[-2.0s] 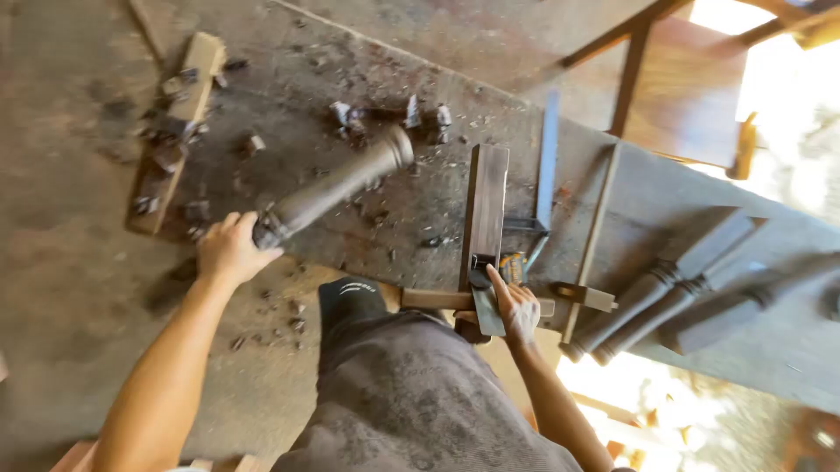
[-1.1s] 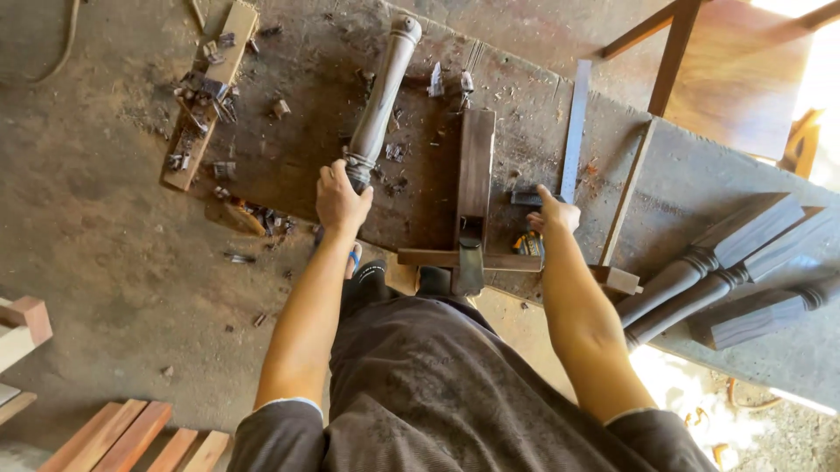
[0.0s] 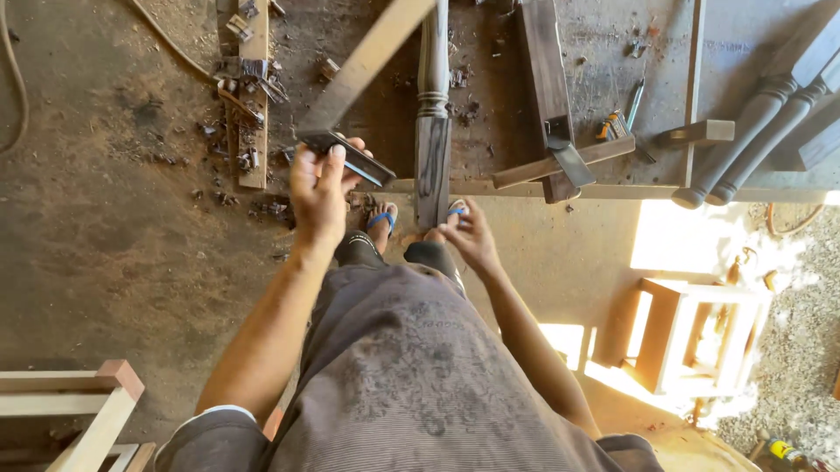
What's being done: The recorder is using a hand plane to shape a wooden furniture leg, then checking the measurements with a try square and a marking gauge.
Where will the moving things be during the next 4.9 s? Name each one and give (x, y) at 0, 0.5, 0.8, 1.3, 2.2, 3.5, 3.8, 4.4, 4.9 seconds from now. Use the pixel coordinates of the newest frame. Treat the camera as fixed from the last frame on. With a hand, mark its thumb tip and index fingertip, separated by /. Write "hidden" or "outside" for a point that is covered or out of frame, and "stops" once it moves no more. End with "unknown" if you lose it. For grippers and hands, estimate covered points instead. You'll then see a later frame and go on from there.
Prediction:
turned wooden furniture leg: (433, 92) (459, 89) (463, 106) (449, 126) (454, 116) (441, 96) (428, 56) (430, 52) (418, 56)
metal try square: (361, 72) (339, 83) (432, 88) (505, 108) (516, 79) (511, 184) (371, 94) (523, 142) (633, 63)
left hand: (337, 148)/(340, 141) (324, 165)/(324, 153) (355, 160)/(354, 159) (416, 125)/(422, 122) (428, 95)/(426, 88) (408, 197)/(416, 185) (313, 165)/(307, 158) (499, 137)/(488, 125) (424, 95)/(394, 57)
right hand: (446, 228)/(471, 197) (480, 218)/(455, 216) (498, 235)/(475, 225) (474, 254)/(474, 216) (465, 229)/(464, 210) (462, 208)/(447, 194) (419, 184)/(415, 187) (551, 157)/(560, 131) (614, 157)/(630, 102)

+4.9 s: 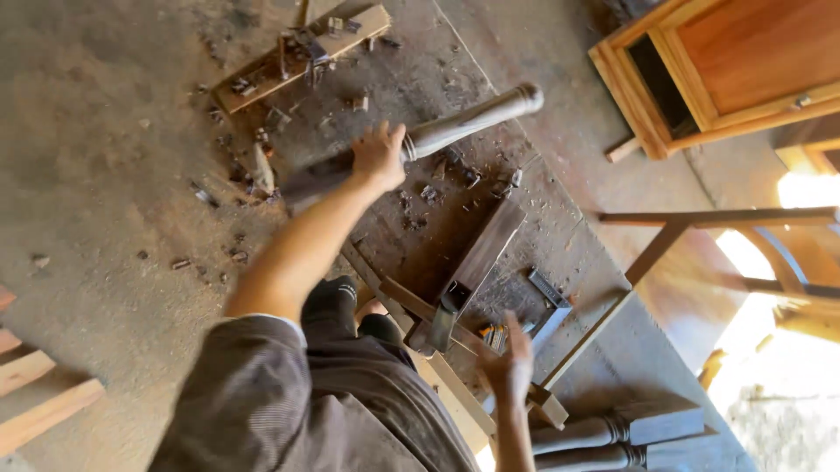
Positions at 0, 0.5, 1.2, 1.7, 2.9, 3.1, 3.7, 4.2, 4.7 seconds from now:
turned wooden furniture leg: (413, 144) (344, 191) (392, 238) (392, 238) (355, 187) (340, 196) (331, 200) (354, 185) (346, 160)
wooden hand plane: (470, 273) (483, 279) (339, 128) (346, 154) (474, 157) (477, 162) (481, 163) (449, 156) (343, 133)
left hand: (393, 169)/(398, 127) (337, 194)/(357, 185) (295, 138)/(251, 90) (380, 219)/(348, 183) (392, 219)/(342, 209) (376, 233)/(357, 217) (358, 242)/(359, 225) (388, 216)/(358, 231) (384, 189)/(341, 150)
right hand: (469, 341)/(509, 313) (436, 362)/(471, 303) (351, 166)/(344, 127) (387, 192)/(361, 149) (453, 217)/(477, 160) (456, 220)/(481, 160) (457, 213)/(483, 160) (431, 211)/(455, 148) (380, 166)/(360, 118)

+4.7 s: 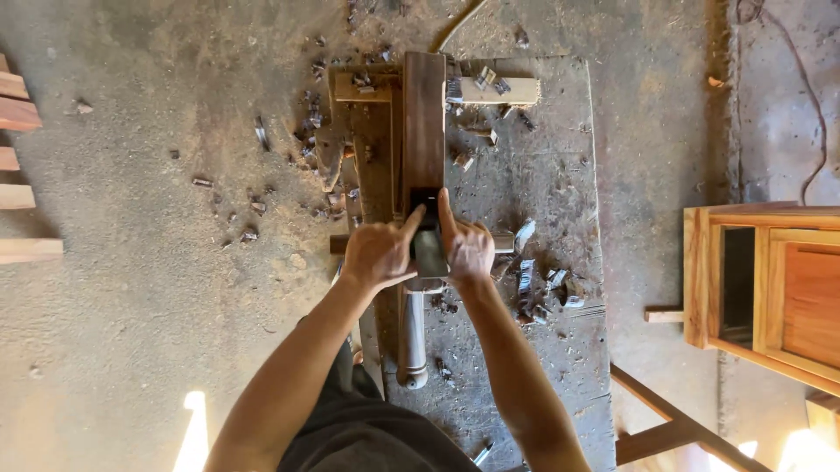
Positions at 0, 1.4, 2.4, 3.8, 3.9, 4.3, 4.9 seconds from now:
turned wooden furniture leg: (413, 308) (413, 308) (413, 308) (406, 225) (397, 225) (381, 227) (398, 230)
wooden hand plane: (424, 177) (426, 94) (417, 108) (546, 228) (540, 254) (542, 273) (543, 276)
left hand: (434, 270)/(416, 207) (438, 165)/(428, 109) (426, 186)/(402, 161) (427, 273)/(383, 233) (415, 273)/(376, 233) (387, 280)/(380, 247) (407, 277)/(374, 236)
right hand: (442, 236)/(453, 186) (432, 143)/(452, 81) (418, 168)/(445, 113) (512, 311)/(560, 268) (502, 328)/(559, 289) (488, 330)/(549, 296) (490, 339)/(551, 310)

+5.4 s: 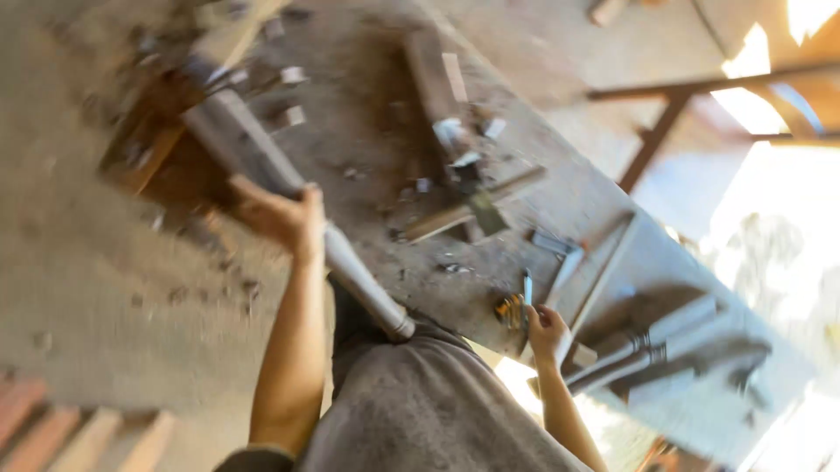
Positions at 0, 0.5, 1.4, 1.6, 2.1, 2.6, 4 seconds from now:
turned wooden furniture leg: (302, 220) (623, 336) (572, 312) (576, 317) (576, 318) (577, 320) (666, 387)
metal try square: (564, 269) (564, 269) (570, 266) (551, 259) (552, 284) (601, 129) (666, 348)
left hand: (309, 189)/(233, 181) (600, 352)/(666, 306) (549, 273)/(560, 252) (533, 247)/(540, 241) (557, 223)/(546, 221) (497, 168)/(492, 148) (588, 289)/(597, 285)
right hand: (530, 308)/(542, 307) (704, 426)/(659, 351) (540, 422)/(513, 394) (541, 424)/(517, 401) unknown

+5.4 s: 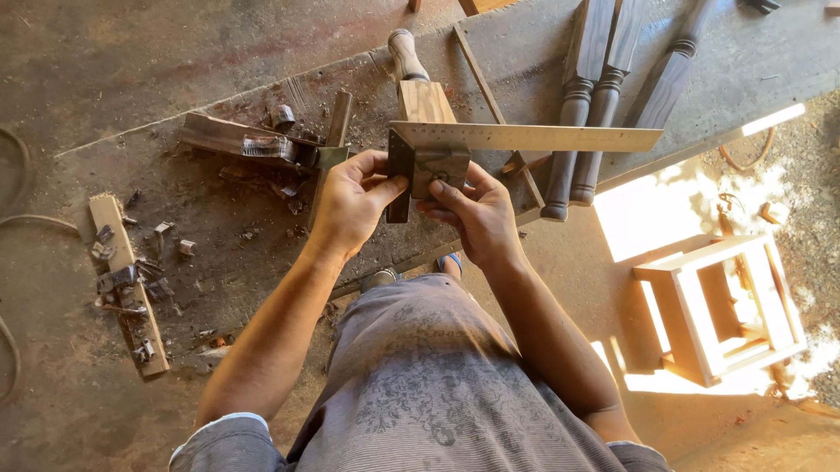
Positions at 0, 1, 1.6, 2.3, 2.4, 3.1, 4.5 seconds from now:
turned wooden furniture leg: (423, 105) (419, 100) (416, 97) (425, 127) (428, 124) (274, 164) (266, 282)
wooden hand plane: (273, 144) (273, 144) (273, 144) (273, 144) (273, 144) (273, 144) (224, 250)
metal try square: (512, 138) (494, 125) (480, 125) (393, 156) (401, 160) (389, 190) (389, 190)
left hand: (404, 179)/(408, 166) (382, 171)/(386, 156) (374, 170)/(378, 154) (397, 223)/(392, 209) (414, 229)/(410, 221) (306, 196)/(263, 198) (209, 262)/(201, 254)
right hand: (439, 185)/(435, 167) (439, 178)/(435, 158) (433, 176)/(430, 154) (465, 224)/(442, 231) (469, 228)/(449, 229) (396, 251)/(377, 217) (278, 275)/(237, 255)

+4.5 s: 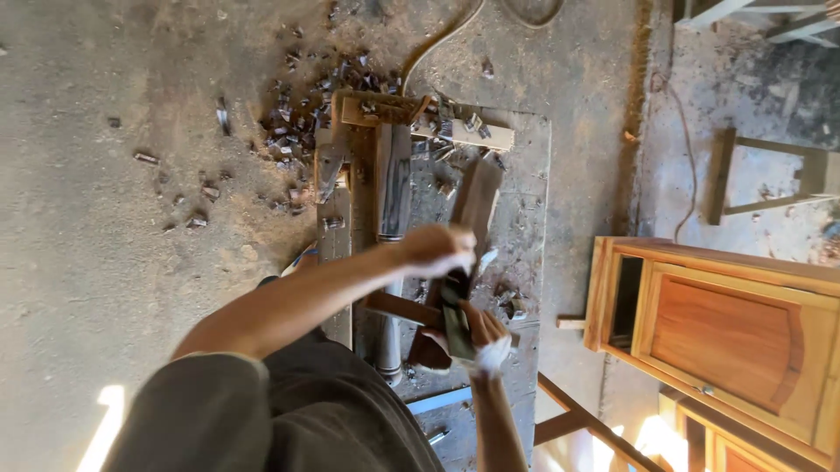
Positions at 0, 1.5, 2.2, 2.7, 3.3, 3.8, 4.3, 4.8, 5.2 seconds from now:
turned wooden furniture leg: (391, 243) (391, 243) (384, 252) (449, 318) outside outside outside outside outside
wooden hand plane: (458, 262) (417, 54) (505, 248) (500, 259) stops
left hand: (455, 249)/(463, 241) (431, 163)/(408, 100) (403, 282)/(382, 255) (456, 396)/(445, 352) outside outside outside outside outside
right hand: (427, 323)/(462, 297) (409, 115)/(421, 84) (465, 288)/(517, 271) (372, 432)/(408, 404) outside outside outside outside outside

